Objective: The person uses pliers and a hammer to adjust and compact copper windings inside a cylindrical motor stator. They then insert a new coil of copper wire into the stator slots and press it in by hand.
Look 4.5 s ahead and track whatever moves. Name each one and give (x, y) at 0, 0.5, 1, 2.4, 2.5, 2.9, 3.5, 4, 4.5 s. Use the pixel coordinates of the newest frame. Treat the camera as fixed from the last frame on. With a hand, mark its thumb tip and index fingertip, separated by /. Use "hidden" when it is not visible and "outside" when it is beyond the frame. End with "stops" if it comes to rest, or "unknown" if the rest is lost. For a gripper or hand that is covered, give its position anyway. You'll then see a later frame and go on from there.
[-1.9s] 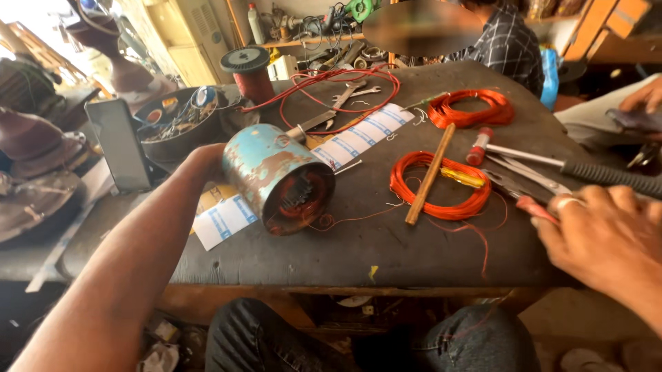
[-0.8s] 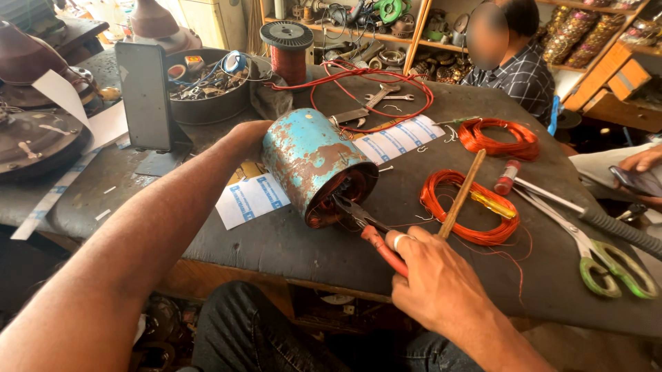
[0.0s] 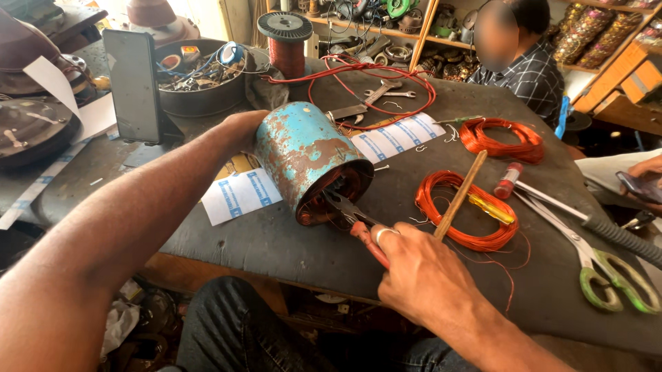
blue cylindrical motor stator: (314, 163) (309, 168) (315, 167) (313, 165) (312, 163) (309, 167) (309, 174) (287, 185) (303, 179)
red-handled pliers: (362, 227) (365, 232) (368, 235) (359, 220) (357, 209) (349, 207) (555, 244) (562, 268) (562, 268)
left hand: (276, 155)/(283, 143) (286, 145)/(286, 152) (280, 147)/(283, 151) (285, 135)/(289, 145) (286, 137)/(289, 145) (284, 137)/(289, 141) (311, 117)/(298, 116) (226, 170)/(219, 163) (278, 215)/(260, 125)
right hand: (397, 266)/(380, 239) (400, 272)/(380, 241) (399, 276)/(387, 246) (368, 239)/(344, 193) (361, 231)/(341, 190) (362, 231)/(343, 205) (564, 296)/(578, 261) (327, 255)/(347, 225) (349, 261)/(351, 245)

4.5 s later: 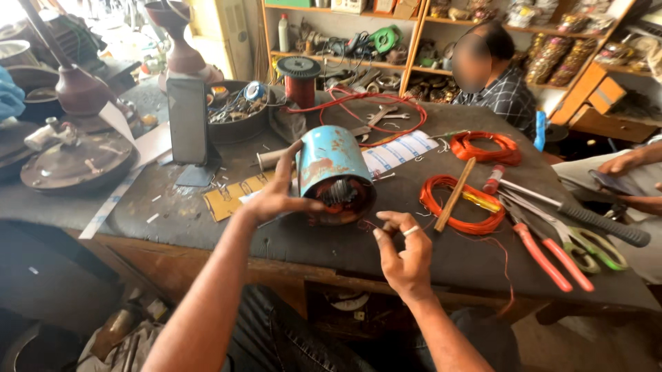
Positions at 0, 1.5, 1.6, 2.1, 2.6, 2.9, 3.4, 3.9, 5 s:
blue cylindrical motor stator: (335, 174) (325, 192) (330, 195) (366, 191) (369, 186) (369, 180) (372, 182) stops
left hand: (316, 204)/(297, 138) (349, 246)/(342, 226) (363, 251)/(358, 228) (345, 245)/(344, 219) (368, 231)/(361, 226) (369, 222)/(371, 218) (369, 228)/(363, 215) (359, 227)/(362, 222) (339, 242)/(351, 200)
right hand: (374, 233)/(375, 219) (323, 212)/(351, 171) (342, 218)/(358, 173) (379, 246)/(401, 200) (394, 193)/(402, 161) (398, 191)/(402, 160) (401, 197)/(411, 167) (404, 182)/(411, 165) (354, 231)/(359, 229)

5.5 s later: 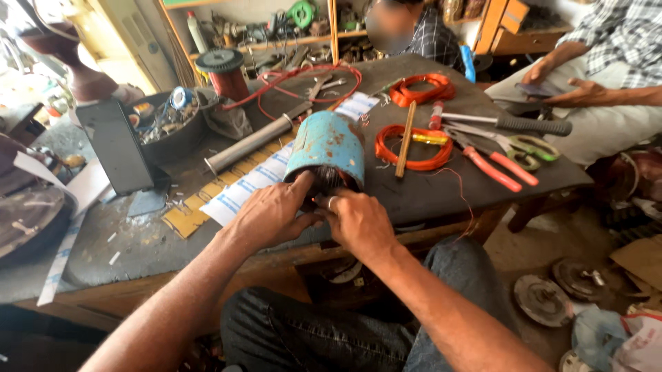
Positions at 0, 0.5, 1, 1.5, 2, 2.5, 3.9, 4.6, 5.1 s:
blue cylindrical motor stator: (326, 157) (326, 158) (329, 156) (335, 165) (338, 159) (339, 158) (328, 153) (320, 160) (325, 157)
left hand: (317, 220)/(305, 185) (313, 217)/(308, 191) (310, 210)/(307, 185) (322, 226)/(318, 191) (328, 214)/(319, 191) (323, 209)/(319, 198) (317, 202)/(314, 186) (317, 201)/(282, 159) (322, 202)/(283, 150)
right hand: (325, 211)/(320, 199) (323, 211)/(330, 202) (327, 203)/(332, 199) (332, 215)/(336, 210) (341, 200)/(340, 194) (339, 198)/(337, 198) (335, 201)/(339, 188) (332, 197)/(359, 141) (476, 121)/(468, 108)

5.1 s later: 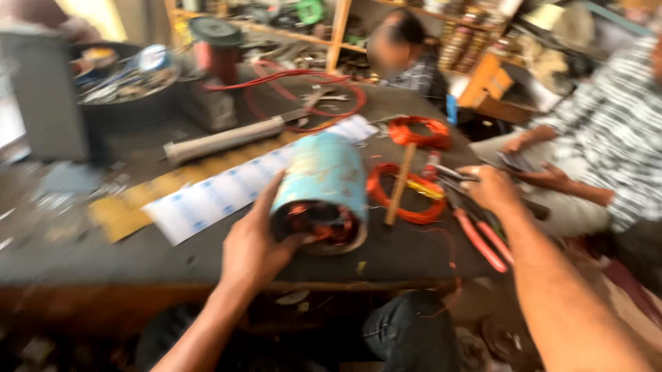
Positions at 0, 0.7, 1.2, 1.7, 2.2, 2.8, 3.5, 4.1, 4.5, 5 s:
red-headed hammer with black grip: (483, 183) (387, 274) (381, 268) (381, 270) (355, 280) (322, 274) (379, 291) (358, 275) (356, 280) (498, 230)
left hand: (305, 241)/(275, 170) (305, 242)/(274, 169) (298, 242)/(267, 171) (299, 240)/(268, 177) (306, 244)/(264, 174) (306, 238)/(273, 206) (301, 232)/(277, 196) (299, 232)/(276, 200) (297, 233)/(276, 197) (270, 233)/(257, 199)
right hand: (461, 185)/(457, 170) (382, 288)/(349, 244) (376, 282)/(329, 233) (362, 281)/(332, 236) (349, 294)/(354, 257) (329, 288)/(334, 251) (377, 297)/(358, 255) (367, 296)/(333, 238) (353, 278)/(345, 238) (496, 243)/(498, 210)

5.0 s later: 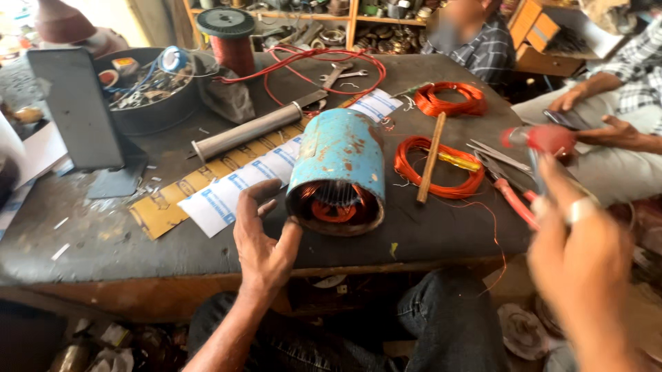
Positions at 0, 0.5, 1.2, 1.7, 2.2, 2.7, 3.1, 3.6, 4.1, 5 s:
blue cylindrical motor stator: (338, 170) (349, 172) (348, 167) (335, 168) (345, 167) (347, 164) (352, 159) stops
red-headed hammer with black grip: (545, 196) (517, 173) stops
left hand: (291, 218)/(275, 185) (336, 235)/(349, 217) (410, 194)/(354, 172) (310, 110)/(300, 138) (297, 109)/(288, 108) (354, 233)/(348, 204) (354, 235)/(349, 204) (356, 220)/(350, 206) (362, 228)/(349, 205) (349, 218)/(357, 198)
right hand: (541, 211)/(541, 173) (482, 158)/(480, 137) (383, 129)/(385, 108) (299, 297)/(336, 202) (402, 250)/(402, 229) (419, 221)/(423, 207) (381, 222)/(362, 204) (376, 217)/(364, 205) (378, 220)/(369, 209) (368, 214)/(369, 199)

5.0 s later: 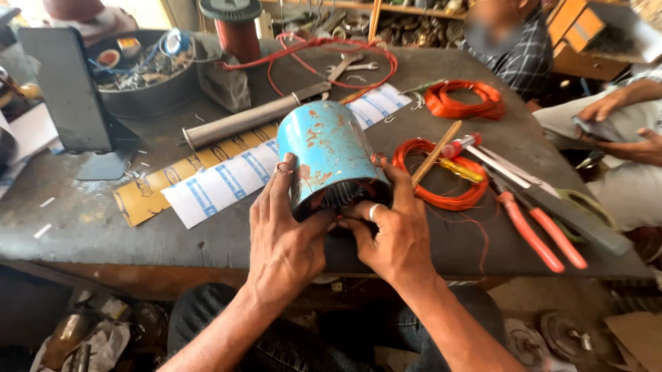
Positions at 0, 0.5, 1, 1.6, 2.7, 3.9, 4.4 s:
blue cylindrical motor stator: (331, 163) (330, 166) (324, 176) (311, 169) (330, 174) stops
red-headed hammer with black grip: (529, 188) (529, 188) (531, 177) (412, 272) (366, 267) (364, 275) (386, 276)
left hand: (325, 230)/(334, 209) (330, 239)/(318, 211) (331, 236)/(275, 157) (322, 230)/(270, 151) (333, 231)/(271, 164) (330, 232)/(264, 172) (321, 229)/(272, 171)
right hand: (348, 226)/(350, 211) (391, 224)/(393, 211) (510, 166)/(499, 145) (392, 256)/(363, 224) (358, 272)/(361, 235) (357, 267)/(362, 235) (392, 278)/(358, 236)

